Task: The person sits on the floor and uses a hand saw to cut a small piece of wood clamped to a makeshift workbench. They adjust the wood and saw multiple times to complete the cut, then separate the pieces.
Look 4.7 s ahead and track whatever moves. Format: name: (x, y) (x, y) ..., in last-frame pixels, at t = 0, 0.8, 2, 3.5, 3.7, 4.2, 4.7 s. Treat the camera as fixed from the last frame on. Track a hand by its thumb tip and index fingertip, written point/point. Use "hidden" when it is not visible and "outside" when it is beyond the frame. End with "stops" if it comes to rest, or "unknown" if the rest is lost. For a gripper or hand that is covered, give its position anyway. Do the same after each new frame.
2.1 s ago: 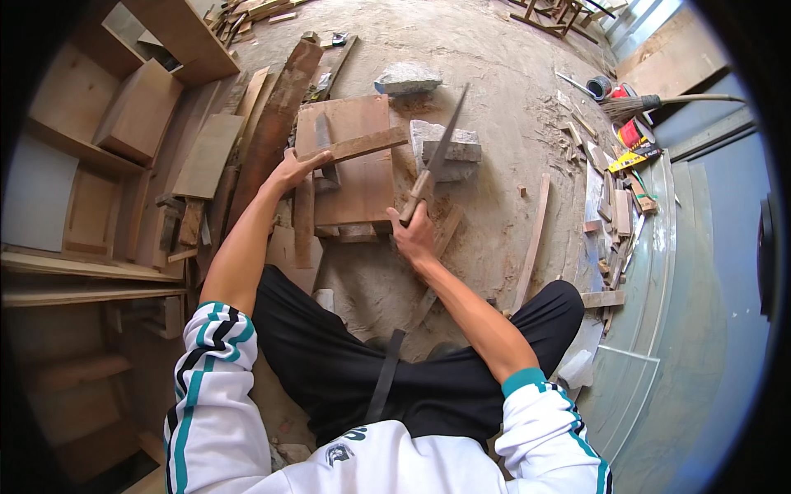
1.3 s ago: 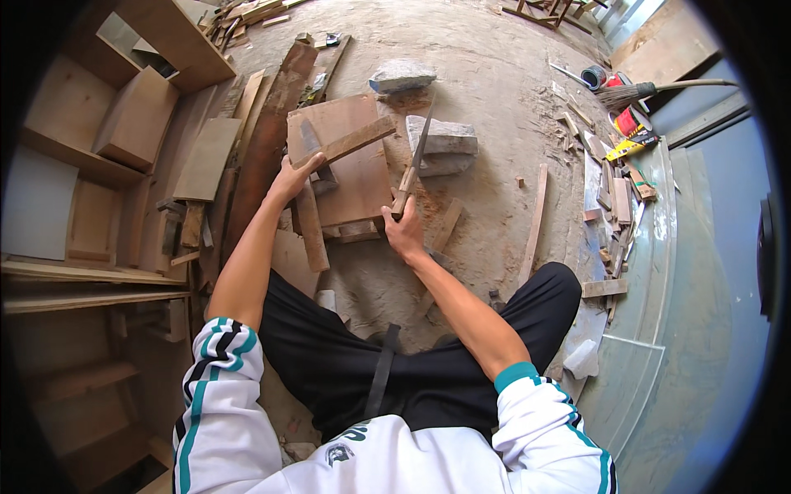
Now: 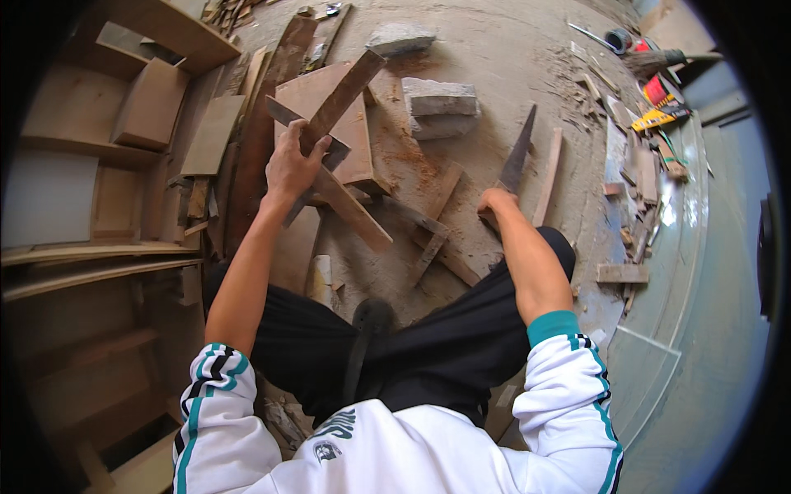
wooden frame of crossed slats: (307, 142) (307, 148) (314, 141) (320, 149) (321, 146) (325, 146) (329, 141)
short gray wood block: (442, 106) (424, 104) (364, 141) (363, 144) (365, 144) (487, 169) (470, 192)
left hand: (329, 138)/(305, 122) (320, 151)/(308, 132) (330, 146)/(325, 124) (340, 148)/(330, 125) (339, 147)/(329, 125) (341, 146)/(331, 124) (332, 147)/(322, 123)
right hand: (485, 214)/(493, 208) (431, 131)/(455, 119) (358, 174)/(395, 159) (347, 167)/(390, 148) (353, 166)/(392, 148) (479, 188)/(504, 187) (520, 219)/(525, 223)

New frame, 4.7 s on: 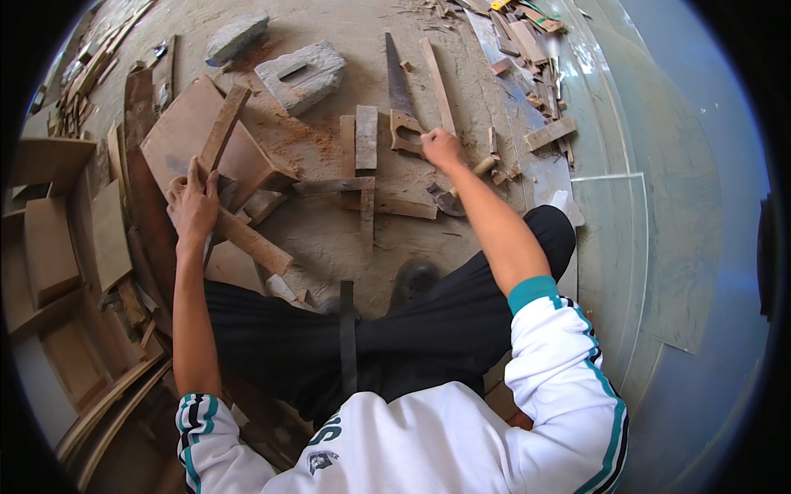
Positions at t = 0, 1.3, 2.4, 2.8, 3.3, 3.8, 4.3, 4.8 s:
wooden frame of crossed slats: (208, 170) (200, 184) (209, 170) (206, 170) (217, 168) (216, 158) stops
longer flat wood block: (550, 133) (545, 120) (219, 157) (222, 153) (220, 154) (215, 147) (209, 154) (201, 144)
left hand: (214, 175)/(192, 159) (322, 178)/(307, 150) (228, 156)/(214, 132) (229, 145)/(217, 134) (231, 126)/(220, 139) (233, 118)/(220, 135) stops
right hand: (423, 135)/(430, 137) (524, 127)/(537, 135) (270, 164)/(274, 156) (272, 169)/(282, 151) (266, 168)/(278, 147) (262, 159)/(274, 140) (260, 165)/(280, 139) (252, 160)/(271, 134)

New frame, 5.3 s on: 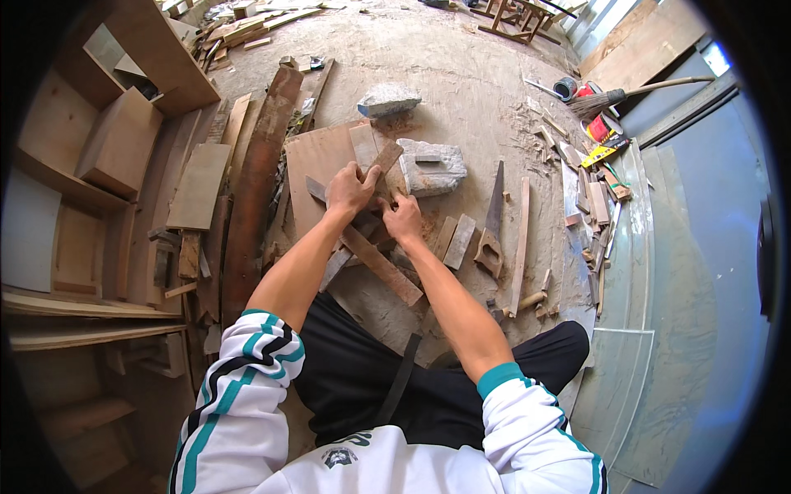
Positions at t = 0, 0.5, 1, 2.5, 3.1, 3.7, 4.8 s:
wooden frame of crossed slats: (351, 201) (347, 203) (335, 213) (341, 198) (343, 200) (348, 204) (351, 206)
longer flat wood block: (374, 170) (398, 179) (393, 148) (372, 163) (380, 164) (370, 170) (372, 168)
left hand: (379, 169)/(359, 181) (380, 182)/(360, 176) (373, 189)/(353, 173) (378, 183)/(363, 171) stops
right hand: (373, 201)/(390, 191) (425, 190)/(421, 164) (399, 108)/(391, 94) (361, 202)/(380, 186) (369, 201)/(393, 189) (371, 208)/(395, 194) (373, 213)/(395, 193)

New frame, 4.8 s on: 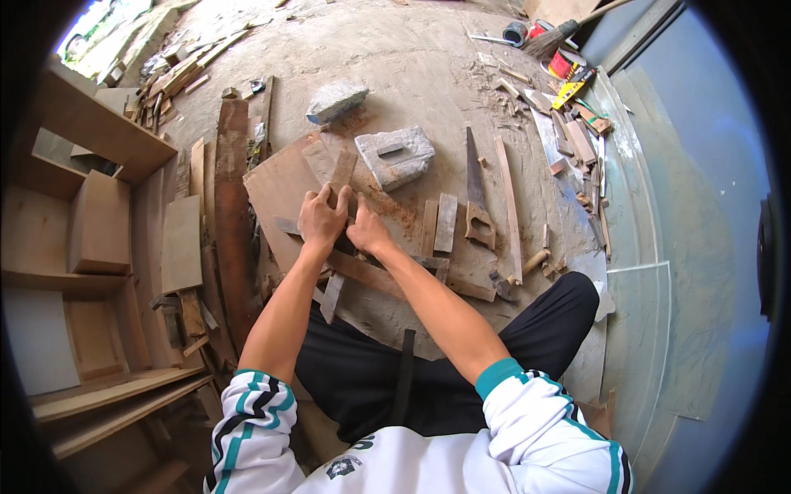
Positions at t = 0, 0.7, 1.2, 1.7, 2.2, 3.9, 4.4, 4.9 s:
hand saw with wooden handle: (476, 191) (476, 191) (476, 191) (476, 191) (478, 190) (358, 191) (363, 189) (362, 197)
wooden frame of crossed slats: (325, 224) (332, 224) (330, 229) (330, 227) (331, 229) (335, 237) (334, 239) (342, 237)
left hand: (347, 190)/(330, 186) (342, 174)/(338, 178) (335, 173)/(332, 171) (338, 171)/(333, 177) (338, 170)/(332, 177) (343, 164)/(340, 160) (340, 170)/(339, 161) (346, 165)/(344, 160)
right hand: (349, 223)/(367, 194) (354, 220)/(363, 198) (351, 217)/(360, 199) (352, 223)/(359, 204) (475, 236)/(480, 230) (385, 248)/(393, 268) (379, 252)/(392, 270) (382, 246)/(387, 264)

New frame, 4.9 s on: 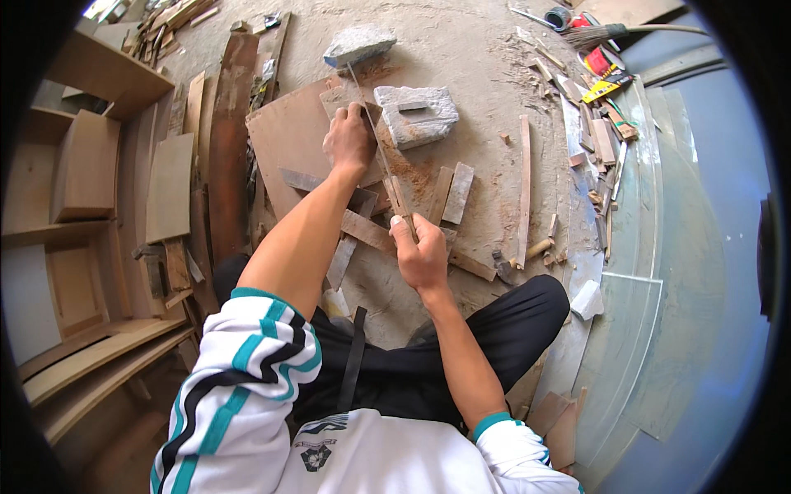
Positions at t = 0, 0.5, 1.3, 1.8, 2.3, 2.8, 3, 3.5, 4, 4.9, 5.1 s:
hand saw with wooden handle: (384, 161) (387, 159) (398, 165) (401, 163) (398, 166) (386, 165) (384, 154) (388, 156) (394, 167) (383, 151) (381, 140)
right hand: (396, 217)/(398, 236) (394, 224)/(396, 241) (413, 247)/(422, 269) (410, 249)/(423, 272) (416, 238)/(419, 262) (419, 251)/(418, 276) (410, 230)/(411, 252) (407, 224)/(407, 250) (416, 246)/(417, 272) (408, 227)/(406, 253) (412, 210)/(409, 239)

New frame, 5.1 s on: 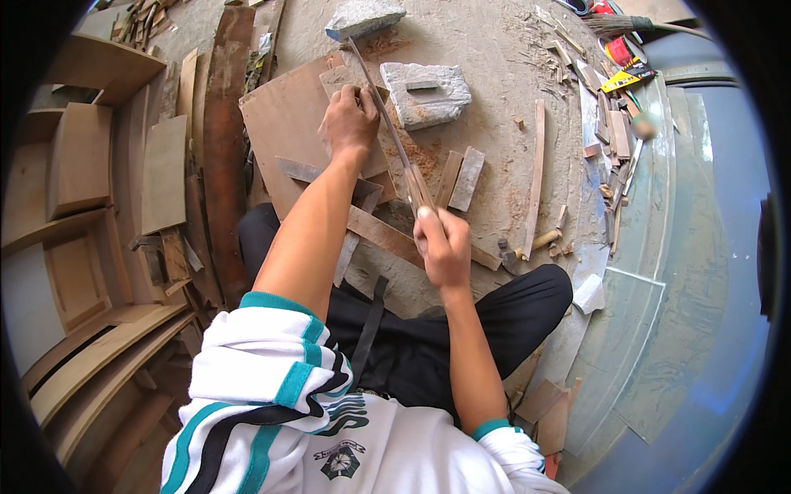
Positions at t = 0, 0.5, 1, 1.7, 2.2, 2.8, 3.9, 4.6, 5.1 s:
hand saw with wooden handle: (394, 138) (396, 166) (398, 160) (398, 165) (394, 154) (396, 151) (396, 151) (395, 143) (396, 133)
wooden frame of crossed slats: (361, 189) (353, 191) (353, 192) (343, 187) (354, 193) (363, 189) (352, 190) (351, 192) (358, 192)
right hand: (424, 210)/(419, 239) (417, 239)/(418, 264) (424, 226)/(421, 254) (414, 223)/(411, 251) (419, 228)/(415, 252) (422, 225)/(416, 245) (422, 214)/(420, 241) (419, 206)/(413, 232) (420, 177)/(416, 206)

